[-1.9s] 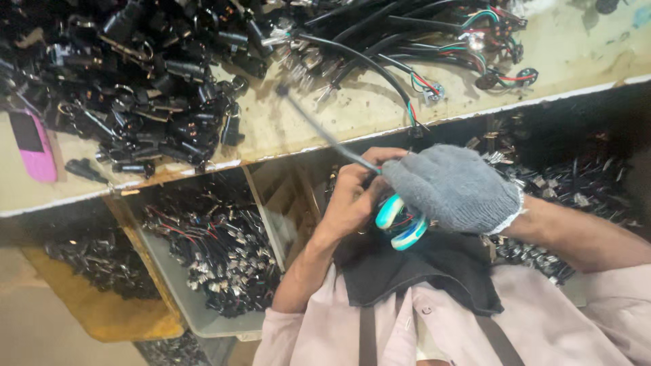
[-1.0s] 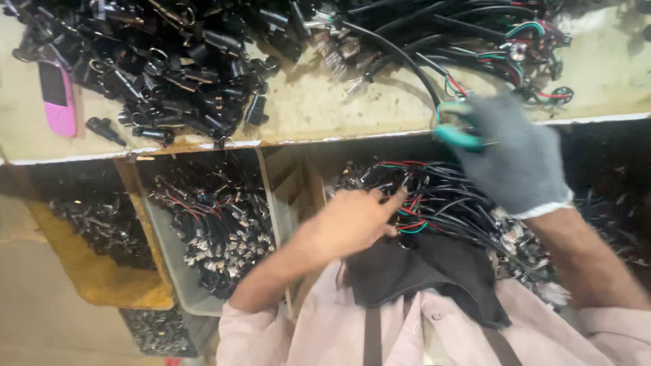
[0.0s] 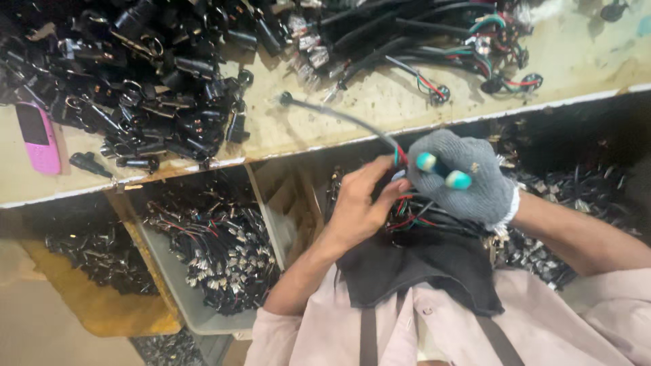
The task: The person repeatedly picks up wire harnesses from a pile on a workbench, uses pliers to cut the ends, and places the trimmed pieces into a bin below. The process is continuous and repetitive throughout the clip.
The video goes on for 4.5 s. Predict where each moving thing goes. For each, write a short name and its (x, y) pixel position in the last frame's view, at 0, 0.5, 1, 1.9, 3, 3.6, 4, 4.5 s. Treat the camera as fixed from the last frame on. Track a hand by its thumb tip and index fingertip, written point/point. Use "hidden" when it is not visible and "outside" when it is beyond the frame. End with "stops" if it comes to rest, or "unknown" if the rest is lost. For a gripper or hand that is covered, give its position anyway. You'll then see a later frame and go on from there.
teal-handled pliers: (441, 171) (537, 104) (409, 96) (438, 111) outside (431, 111) (435, 134) (471, 84)
black wire harness: (348, 118) (379, 139) hidden hidden hidden hidden hidden hidden
black wire harness: (404, 67) (404, 67) (399, 63) (384, 91) (420, 171) hidden hidden hidden
black wire harness: hidden hidden hidden hidden hidden (383, 62) (403, 66) (417, 46)
black ignition lock barrel: (387, 183) (406, 206) hidden hidden hidden hidden hidden hidden
left hand: (404, 181)/(404, 159) (420, 215)/(421, 168) (269, 51)/(275, 30) (401, 150)/(401, 131) (428, 239)/(459, 195) (286, 8)/outside (285, 21)/(257, 7) (401, 158)/(417, 144)
right hand: (413, 180)/(411, 167) (444, 158)/(447, 140) (433, 100)/(433, 93) (411, 143)/(411, 133) (395, 4)/outside (444, 108)/(445, 78) (444, 124)/(441, 112) (449, 107)/(451, 74)

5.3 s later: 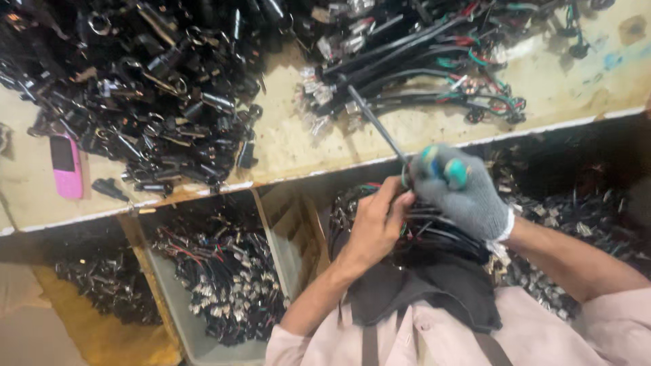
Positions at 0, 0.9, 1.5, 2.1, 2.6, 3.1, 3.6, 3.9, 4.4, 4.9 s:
teal-handled pliers: (442, 168) (421, 67) (435, 140) (431, 130) (436, 125) (511, 109) (447, 222) (454, 186) (415, 124) (512, 124)
black wire harness: (378, 126) (440, 207) hidden hidden hidden hidden hidden hidden hidden hidden
black wire harness: hidden hidden (409, 103) (398, 105) (398, 104) (410, 106) (386, 140) (385, 142) (378, 156) hidden
black ignition lock barrel: hidden hidden hidden hidden hidden (369, 158) (393, 201) (392, 197) hidden hidden
left hand: (405, 195)/(407, 186) (381, 246)/(404, 205) (278, 43)/(261, 27) (290, 62)/(296, 32) (291, 67)/(291, 34) (384, 162)/(377, 124) (401, 210)/(404, 174) (408, 210)/(407, 187) (417, 244)/(425, 197) (288, 179)/(271, 164)
right hand: (415, 192)/(412, 180) (418, 81)/(421, 56) (436, 137)/(439, 119) (429, 133)/(437, 110) (428, 128)/(440, 109) (453, 134)/(466, 129) (422, 214)/(415, 199) (429, 181)/(427, 178) (402, 120)/(404, 116) (498, 128)/(498, 116)

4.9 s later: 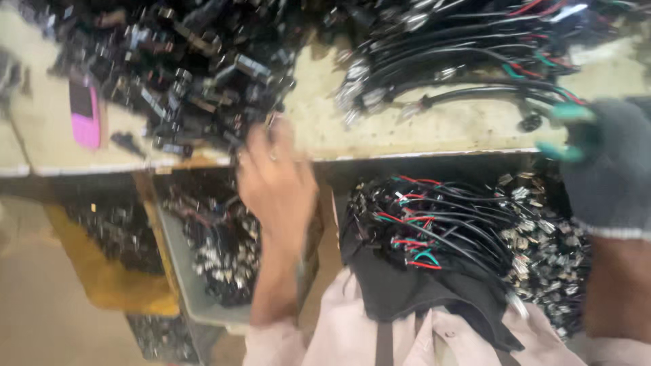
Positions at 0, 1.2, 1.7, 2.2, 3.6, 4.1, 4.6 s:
teal-handled pliers: (565, 132) (482, 195) (632, 149) (579, 123) (519, 200) (628, 149) (463, 150)
black wire harness: (488, 87) (438, 111) (392, 150) (464, 219) hidden hidden hidden
black wire harness: hidden (506, 92) (506, 92) (493, 92) (462, 120) (477, 220) hidden
black ignition lock barrel: hidden (418, 197) (417, 228) hidden hidden hidden hidden
left hand: (313, 157)/(298, 140) (426, 203)/(427, 186) (418, 235)/(428, 217) (412, 216)/(425, 182) (450, 222)/(452, 191) (445, 256)/(493, 229) (369, 34)/(370, 9)
right hand: (547, 134)/(551, 121) (448, 215)/(447, 200) (555, 189)/(548, 191) (591, 121)/(611, 117) (480, 208)/(480, 202) (533, 133)/(545, 123) (478, 155)/(479, 139)

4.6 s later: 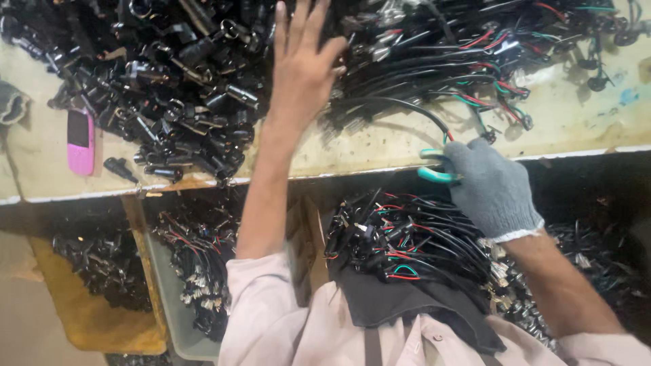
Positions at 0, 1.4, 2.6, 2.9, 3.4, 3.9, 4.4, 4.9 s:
teal-handled pliers: (436, 166) (455, 158) (516, 169) (412, 253) (490, 204) (562, 144) (453, 144) (498, 152)
black wire harness: (399, 103) (447, 239) hidden hidden hidden hidden hidden hidden
black wire harness: hidden hidden (373, 131) (375, 150) (385, 153) (404, 173) hidden hidden
black wire harness: hidden hidden (422, 125) (422, 125) (422, 125) (422, 125) (399, 125) (429, 123)
black ignition lock barrel: hidden hidden (406, 193) (404, 202) (416, 214) (431, 233) hidden hidden
left hand: (344, 66)/(343, 45) (352, 70)/(328, 47) (417, 197)/(417, 177) (419, 203)/(426, 192) (427, 212)/(428, 192) (439, 245)/(446, 203) (306, 72)/(296, 38) (304, 95)/(274, 76)
right hand: (451, 170)/(450, 155) (480, 122)/(480, 110) (446, 171)/(446, 169) (426, 222)/(420, 206) (444, 219)/(452, 214) (479, 185)/(480, 185) (471, 142)/(475, 122) (501, 151)/(500, 127)

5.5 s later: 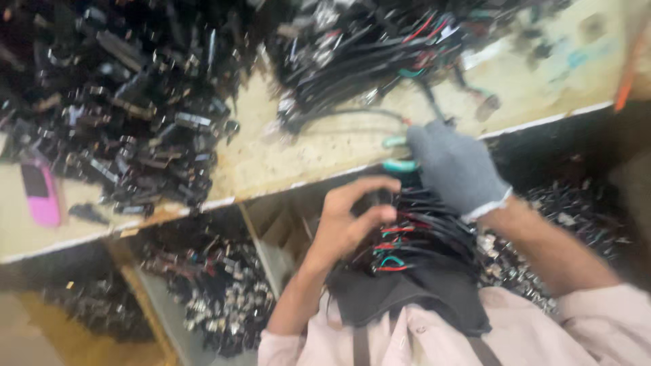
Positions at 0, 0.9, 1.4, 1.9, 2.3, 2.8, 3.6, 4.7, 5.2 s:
teal-handled pliers: (400, 155) (414, 120) (402, 169) (391, 161) (396, 255) (540, 182) (457, 136) (546, 126) (434, 98)
black wire harness: (351, 112) (348, 114) (345, 135) (344, 132) (337, 162) (352, 176) hidden hidden hidden
black wire harness: hidden hidden hidden hidden hidden hidden (481, 57) (426, 125) (426, 242)
black ignition lock barrel: (374, 201) (410, 153) hidden hidden hidden hidden hidden hidden hidden
black ignition lock barrel: hidden hidden hidden (285, 106) (371, 207) (387, 226) hidden hidden hidden
black ignition lock barrel: hidden hidden hidden hidden hidden hidden (225, 52) (393, 216) hidden
left hand: (389, 208)/(393, 187) (426, 161)/(425, 129) (304, 55)/(295, 33) (300, 121)/(291, 85) (388, 207)/(396, 193) (405, 233)/(403, 199) (242, 62)/(221, 52) (400, 222)/(411, 182) (367, 226)/(372, 217)
right hand: (412, 148)/(410, 136) (414, 126)/(427, 99) (412, 160)/(406, 137) (413, 152)/(410, 139) (400, 224)/(392, 208) (481, 199)/(481, 202) (456, 137)/(471, 125) (456, 130)/(467, 113) (440, 108)/(452, 86)

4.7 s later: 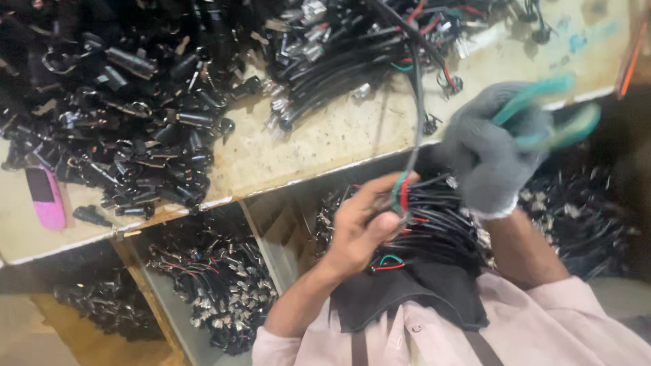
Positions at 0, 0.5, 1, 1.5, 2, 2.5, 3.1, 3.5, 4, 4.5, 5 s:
teal-handled pliers: (544, 114) (430, 89) (436, 104) (434, 170) (560, 118) (586, 146) (453, 92) (446, 127) (420, 236) (402, 203) (396, 236)
black wire harness: (419, 117) (424, 237) hidden hidden hidden hidden hidden hidden hidden hidden hidden
black wire harness: (412, 33) (402, 38) (406, 23) (354, 106) (353, 123) (359, 136) (419, 218) hidden hidden hidden hidden
black wire harness: hidden hidden hidden hidden hidden hidden (378, 66) (376, 76) (360, 105) (341, 116) (348, 125)
black ignition lock barrel: hidden hidden (303, 139) (384, 190) (394, 208) (393, 214) hidden hidden hidden hidden hidden
black ignition lock barrel: hidden hidden hidden hidden hidden hidden hidden (251, 99) (384, 184) hidden hidden
left hand: (395, 217)/(407, 176) (364, 222)/(369, 213) (300, 152)/(304, 124) (400, 189)/(396, 168) (410, 211)/(409, 186) (417, 219)/(415, 190) (267, 89)/(247, 62) (286, 106)/(248, 92) (393, 187)/(397, 171) (389, 185)/(395, 167) (390, 189)/(405, 187)
right hand: (451, 122)/(462, 103) (436, 100)/(447, 77) (446, 113)/(453, 97) (404, 189)/(403, 178) (471, 161)/(464, 151) (477, 158)/(465, 153) (429, 71)/(436, 57) (461, 133)/(452, 105) (413, 192)/(403, 187) (398, 201)/(387, 173) (406, 224)/(391, 195)

